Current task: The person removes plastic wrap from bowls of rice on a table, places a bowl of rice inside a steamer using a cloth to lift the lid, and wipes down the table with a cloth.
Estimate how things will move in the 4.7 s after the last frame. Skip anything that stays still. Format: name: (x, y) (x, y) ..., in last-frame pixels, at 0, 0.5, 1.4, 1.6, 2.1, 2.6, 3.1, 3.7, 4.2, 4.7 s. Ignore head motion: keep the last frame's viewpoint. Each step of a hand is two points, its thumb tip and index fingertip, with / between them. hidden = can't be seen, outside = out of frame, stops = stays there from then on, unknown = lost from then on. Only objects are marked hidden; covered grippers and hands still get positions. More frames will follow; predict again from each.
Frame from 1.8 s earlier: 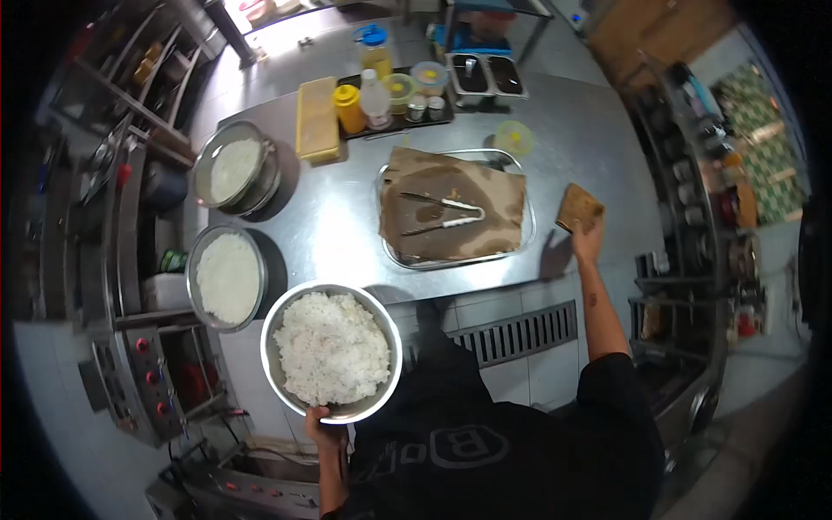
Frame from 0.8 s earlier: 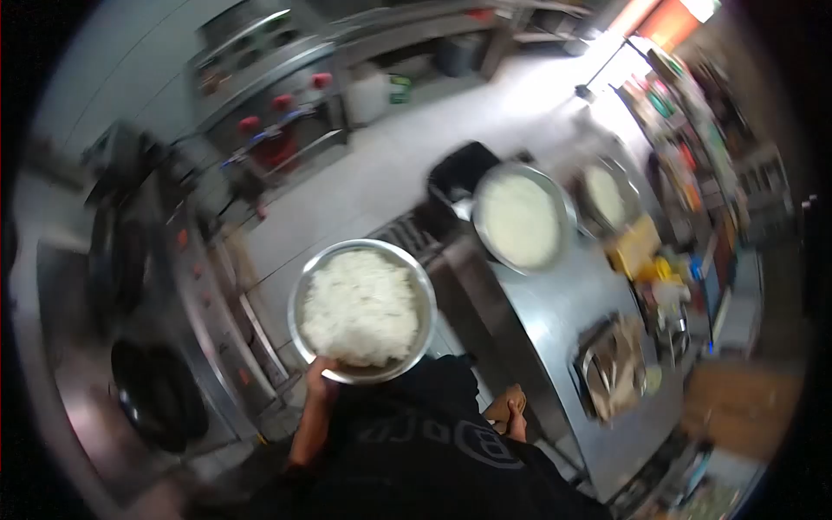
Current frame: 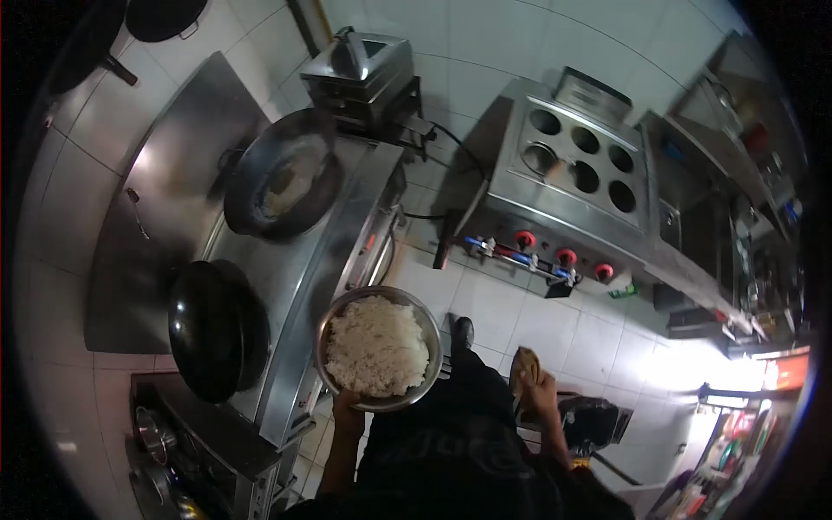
steel bowl of rice: (378, 348) (336, 292) (312, 304) (319, 328) (312, 284) (322, 260) (401, 61) (438, 73) (448, 62) hidden
brown cloth: (524, 372) (492, 177) (389, 1) (390, 14) outside (689, 126) (706, 182) (683, 196) (673, 158) (491, 39)
pyramid-shaped steel steamer lid: (355, 62) (355, 62) (393, 23) (392, 31) outside (652, 146) (647, 171) (624, 199) (614, 166) (472, 75)
left hand: (352, 397)/(356, 384) (331, 352)/(325, 329) (351, 349)/(324, 346) (361, 375)/(338, 370) (347, 356)/(324, 329) (318, 354)/(312, 332) (370, 89)/(383, 79) (423, 87)/(417, 94) (433, 51)/(431, 63) (222, 362)/(222, 354)
right hand: (524, 379)/(527, 380) (506, 181)/(501, 180) (402, 8)/(386, 1) (402, 14)/(384, 9) outside (700, 137)/(701, 109) (716, 204)/(723, 171) (693, 222)/(694, 190) (687, 180)/(683, 149) (516, 38)/(493, 22)

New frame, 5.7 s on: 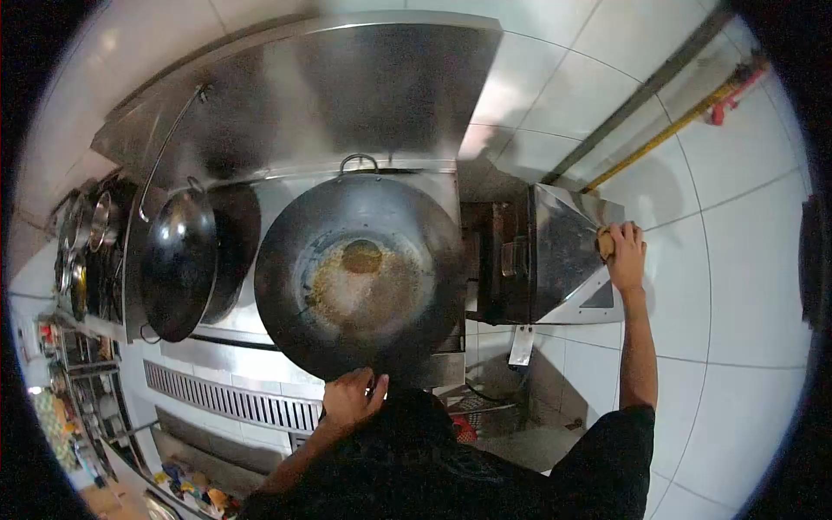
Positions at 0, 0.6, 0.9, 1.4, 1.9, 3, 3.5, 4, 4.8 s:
brown cloth: (606, 243) (602, 198) (602, 197) (631, 240) (436, 296) (161, 392) (132, 474) (126, 484) (120, 495)
pyramid-shaped steel steamer lid: (576, 255) (574, 213) (570, 212) (569, 211) hidden hidden hidden hidden hidden
small plastic tub with yellow-green lid: hidden hidden hidden hidden hidden outside outside outside (126, 489)
left hand: (384, 378)/(370, 388) (461, 303)/(448, 308) (456, 306)/(446, 304) (459, 292)/(445, 287) (437, 293)/(427, 273) (206, 448)/(210, 446) (202, 513)/(207, 512) outside outside
right hand: (614, 254)/(613, 226) (601, 206)/(617, 192) (601, 203)/(608, 193) (655, 239)/(651, 229) (431, 269)/(429, 260) (151, 392)/(150, 397) (136, 480)/(134, 480) outside (117, 489)/(122, 502)

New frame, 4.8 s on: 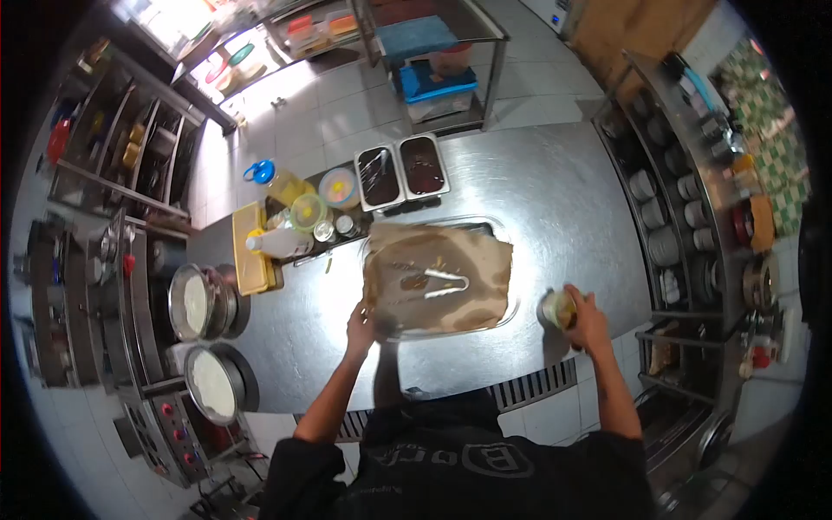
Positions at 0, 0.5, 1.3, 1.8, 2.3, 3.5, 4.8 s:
brown cloth: (567, 309) (492, 365) (411, 399) (331, 390) (295, 331) (277, 418) (501, 366)
metal tray with brown paper and tongs: (438, 278) (470, 246) stops
small plastic tub with yellow-green lid: (556, 308) (479, 361) (381, 300) stops
small yellowish food scrap: (329, 264) (329, 264) (280, 308) hidden hidden hidden hidden
left hand: (374, 310)/(373, 302) (402, 277)/(402, 283) (275, 319)/(274, 318) (160, 359)/(152, 359) (224, 460)/(221, 459) (298, 479)/(303, 479) (289, 449)/(294, 449)
right hand: (569, 326)/(570, 286) (491, 383)/(480, 344) (374, 399)/(377, 375) (309, 397)/(315, 383) (282, 353)/(275, 330) (261, 429)/(255, 427) (491, 380)/(502, 366)

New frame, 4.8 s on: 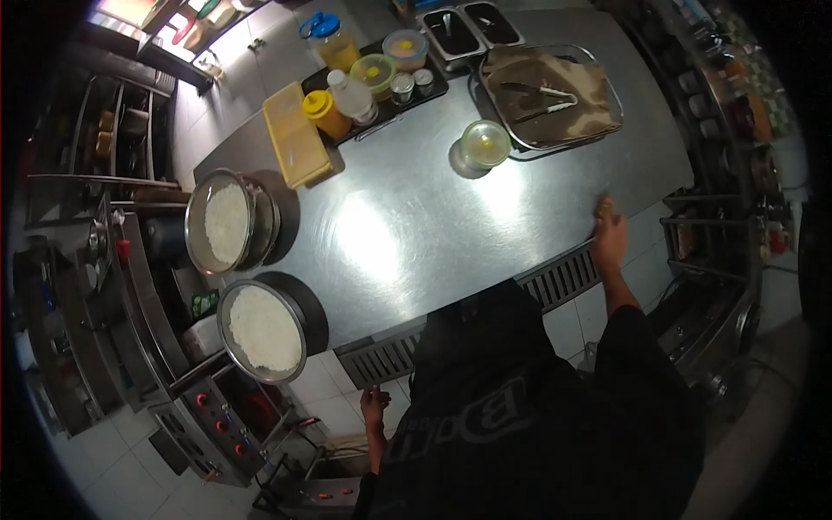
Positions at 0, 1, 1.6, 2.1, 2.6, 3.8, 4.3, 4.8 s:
brown cloth: (603, 209) (512, 269) (533, 210) (534, 205) (534, 205) hidden hidden hidden
left hand: (376, 385)/(379, 385) (528, 238)/(524, 235) (535, 215)/(502, 205) (510, 300)/(494, 297) (604, 291)/(586, 288) unknown
right hand: (602, 221)/(608, 205) (527, 243)/(522, 231) (570, 196)/(573, 181) (610, 283)/(610, 287) (634, 330)/(628, 332) unknown

